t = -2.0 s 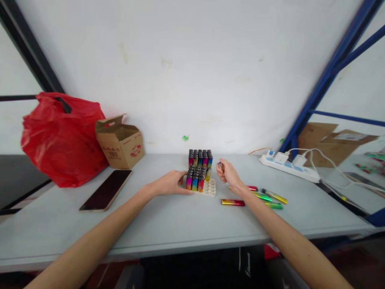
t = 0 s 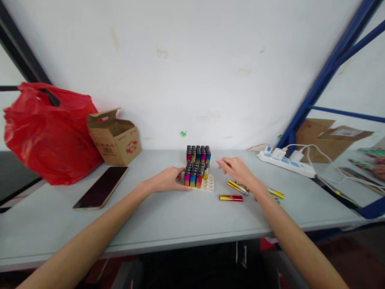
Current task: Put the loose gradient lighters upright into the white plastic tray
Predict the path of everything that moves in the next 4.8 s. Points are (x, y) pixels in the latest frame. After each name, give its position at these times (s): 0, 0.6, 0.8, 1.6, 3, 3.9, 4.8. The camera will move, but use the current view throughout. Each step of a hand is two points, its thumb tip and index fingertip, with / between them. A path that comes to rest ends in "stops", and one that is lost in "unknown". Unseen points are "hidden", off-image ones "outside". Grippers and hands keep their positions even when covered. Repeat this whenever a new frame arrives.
yellow-silver gradient lighter: (275, 193) (275, 193) (264, 183) (255, 174) (220, 161) (209, 173) (205, 175)
green-yellow gradient lighter: hidden (268, 199) (261, 193) (254, 188) (254, 188) hidden (256, 178)
green-yellow gradient lighter: (262, 192) (262, 192) (255, 187) (247, 183) stops
right hand: (217, 162)/(221, 172) (273, 203)/(268, 195) (263, 196)/(259, 191) (254, 178)/(252, 174) (215, 161)/(216, 169) (213, 169)/(218, 176) (257, 173)/(256, 171)

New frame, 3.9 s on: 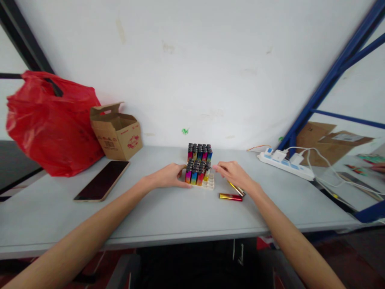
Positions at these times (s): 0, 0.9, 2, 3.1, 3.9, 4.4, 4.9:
green-yellow gradient lighter: hidden (257, 177) (227, 162) (210, 176) stops
green-yellow gradient lighter: (249, 182) (249, 182) (249, 182) (249, 182) (244, 180) (247, 173) (235, 149)
right hand: (214, 167)/(219, 174) (258, 173)/(257, 171) (219, 159)/(223, 169) (208, 174)/(215, 180) (248, 182)/(247, 180) (254, 170)/(252, 171) (230, 143)/(229, 151)

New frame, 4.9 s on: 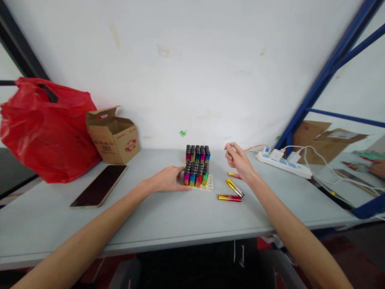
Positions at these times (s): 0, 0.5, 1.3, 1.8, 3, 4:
green-yellow gradient lighter: (232, 150) (219, 167) (207, 180) stops
yellow-silver gradient lighter: (235, 188) hidden hidden hidden (228, 162) (218, 164)
right hand: (227, 144)/(226, 152) (217, 160)/(220, 171) (206, 176)/(212, 177) (204, 181)/(213, 182) (226, 157)/(227, 163) (215, 158)/(215, 166)

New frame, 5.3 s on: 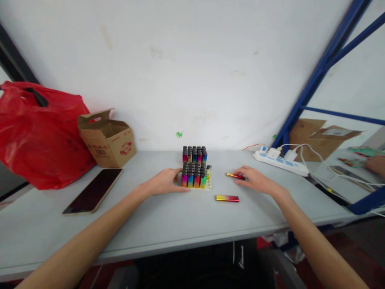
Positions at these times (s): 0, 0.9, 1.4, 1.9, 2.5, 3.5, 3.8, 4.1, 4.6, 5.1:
red-yellow gradient lighter: (236, 176) (225, 157) (225, 164) (220, 165) (213, 167) hidden hidden hidden hidden hidden
red-yellow gradient lighter: (227, 198) (227, 198) (227, 198) (227, 198) (227, 198) (227, 198) (228, 197) (230, 177) (226, 156) (225, 161)
right hand: (234, 180)/(235, 178) (220, 155)/(220, 159) (215, 160)/(223, 171) unknown

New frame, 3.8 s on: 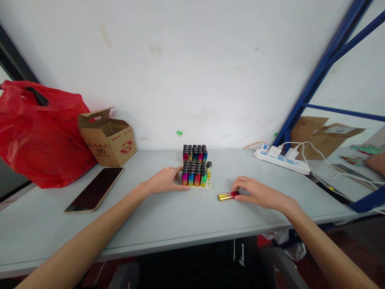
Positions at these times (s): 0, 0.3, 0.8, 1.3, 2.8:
red-yellow gradient lighter: (229, 195) (231, 176) (227, 155) (226, 160) (212, 173)
right hand: (234, 197)/(233, 193) (233, 173)/(231, 171) (222, 149)/(222, 153) (218, 156)/(223, 166) (211, 173)/(214, 178)

